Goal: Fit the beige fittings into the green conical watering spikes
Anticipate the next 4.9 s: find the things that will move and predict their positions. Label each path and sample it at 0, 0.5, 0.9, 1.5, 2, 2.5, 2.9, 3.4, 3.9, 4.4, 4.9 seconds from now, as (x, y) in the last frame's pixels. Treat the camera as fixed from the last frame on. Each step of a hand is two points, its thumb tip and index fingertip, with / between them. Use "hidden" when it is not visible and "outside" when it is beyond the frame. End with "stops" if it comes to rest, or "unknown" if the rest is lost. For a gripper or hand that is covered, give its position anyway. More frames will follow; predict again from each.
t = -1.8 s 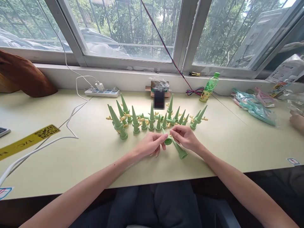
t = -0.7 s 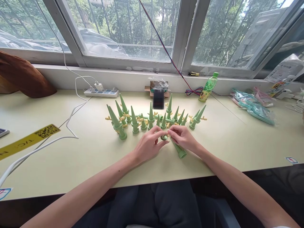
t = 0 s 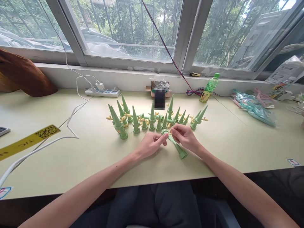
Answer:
left hand: (169, 135)/(167, 148) (171, 140)/(166, 143) (170, 143)/(168, 140) (169, 143)/(170, 137) (164, 141)/(169, 139) (162, 137)/(166, 135) (162, 129)/(162, 138) (172, 139)/(163, 147) (165, 140)/(170, 134) (170, 141)/(166, 128) (171, 137)/(162, 144)

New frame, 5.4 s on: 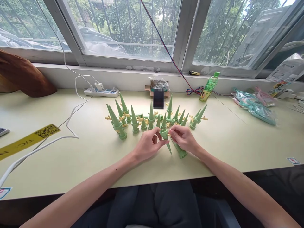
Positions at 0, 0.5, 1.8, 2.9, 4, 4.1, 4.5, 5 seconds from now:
left hand: (170, 141)/(163, 138) (169, 141)/(166, 135) (165, 131)/(162, 143) (167, 141)/(163, 141) (167, 137)/(161, 142) (168, 137)/(161, 143) (170, 138)/(164, 144) (167, 139)/(165, 139)
right hand: (169, 131)/(171, 138) (171, 131)/(173, 137) (169, 131)/(172, 138) (168, 131)/(172, 138) (167, 131)/(169, 137) (167, 132)/(169, 138) (167, 134)/(169, 139) (166, 139)/(170, 141)

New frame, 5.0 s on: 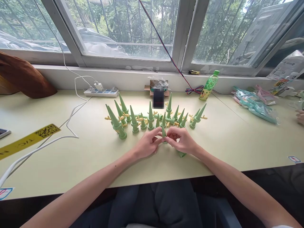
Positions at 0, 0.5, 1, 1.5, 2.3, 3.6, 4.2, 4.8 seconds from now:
green conical watering spike: (164, 134) (164, 134) (164, 134) (164, 134) (157, 129) (158, 132) stops
beige valve fitting: (167, 137) (166, 137) (167, 138) (166, 138) (162, 131) stops
left hand: (166, 138)/(165, 139) (165, 138)/(165, 138) (165, 139)/(164, 139) (164, 140)/(164, 137) (158, 134)/(155, 136) (168, 148)/(159, 153) (167, 148)/(157, 153) (167, 145)/(157, 151)
right hand: (166, 138)/(170, 141) (166, 138)/(168, 142) (164, 140)/(172, 143) (165, 140)/(171, 143) (179, 118)/(180, 128) (177, 126)/(174, 124) (175, 126)/(174, 128) (174, 125)/(173, 127)

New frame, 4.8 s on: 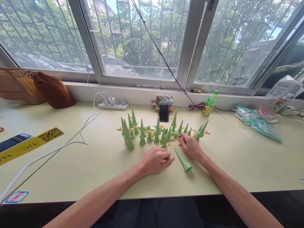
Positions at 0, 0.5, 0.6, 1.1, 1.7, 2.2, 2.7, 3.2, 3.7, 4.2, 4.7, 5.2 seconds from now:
left hand: (173, 157)/(163, 163) (168, 147)/(161, 147) (169, 148)/(163, 145) (166, 146)/(163, 149) (168, 145)/(169, 146) (169, 145)/(169, 145) (169, 145)/(169, 145) (170, 145)/(169, 146) (170, 146)/(169, 147) (170, 146)/(169, 149) (169, 146)/(168, 149) (168, 147)/(165, 151)
right hand: (179, 138)/(179, 140) (178, 137)/(179, 139) (178, 136)/(179, 139) (177, 138)/(178, 139) (177, 143)/(176, 144) (178, 144)/(176, 144) (177, 144)/(175, 144) (175, 145)/(173, 144) (174, 146)/(173, 146) (173, 144)/(173, 147) (172, 146)/(172, 144) (173, 144)/(176, 150)

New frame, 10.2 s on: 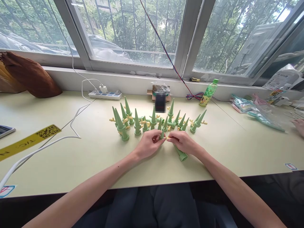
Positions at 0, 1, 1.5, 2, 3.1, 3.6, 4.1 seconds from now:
green conical watering spike: (162, 134) (155, 131) (150, 131) stops
beige valve fitting: (167, 138) hidden hidden hidden (153, 131) (153, 131) hidden
green conical watering spike: (181, 153) (181, 153) (181, 153) (181, 153) (171, 158) (166, 149) (164, 138)
beige valve fitting: hidden (177, 135) (177, 135) (176, 134) (170, 133) (170, 136) (170, 130)
left hand: (166, 139)/(164, 141) (157, 134)/(151, 139) (154, 132)/(152, 129) (150, 131)/(149, 124) (176, 154)/(172, 157) (169, 146)/(166, 150) (163, 137)/(168, 132)
right hand: (168, 138)/(173, 143) (176, 127)/(176, 130) (178, 129)/(176, 131) (177, 130)/(177, 134) (170, 135)/(173, 137) (170, 136)/(172, 139) (173, 133)/(172, 133)

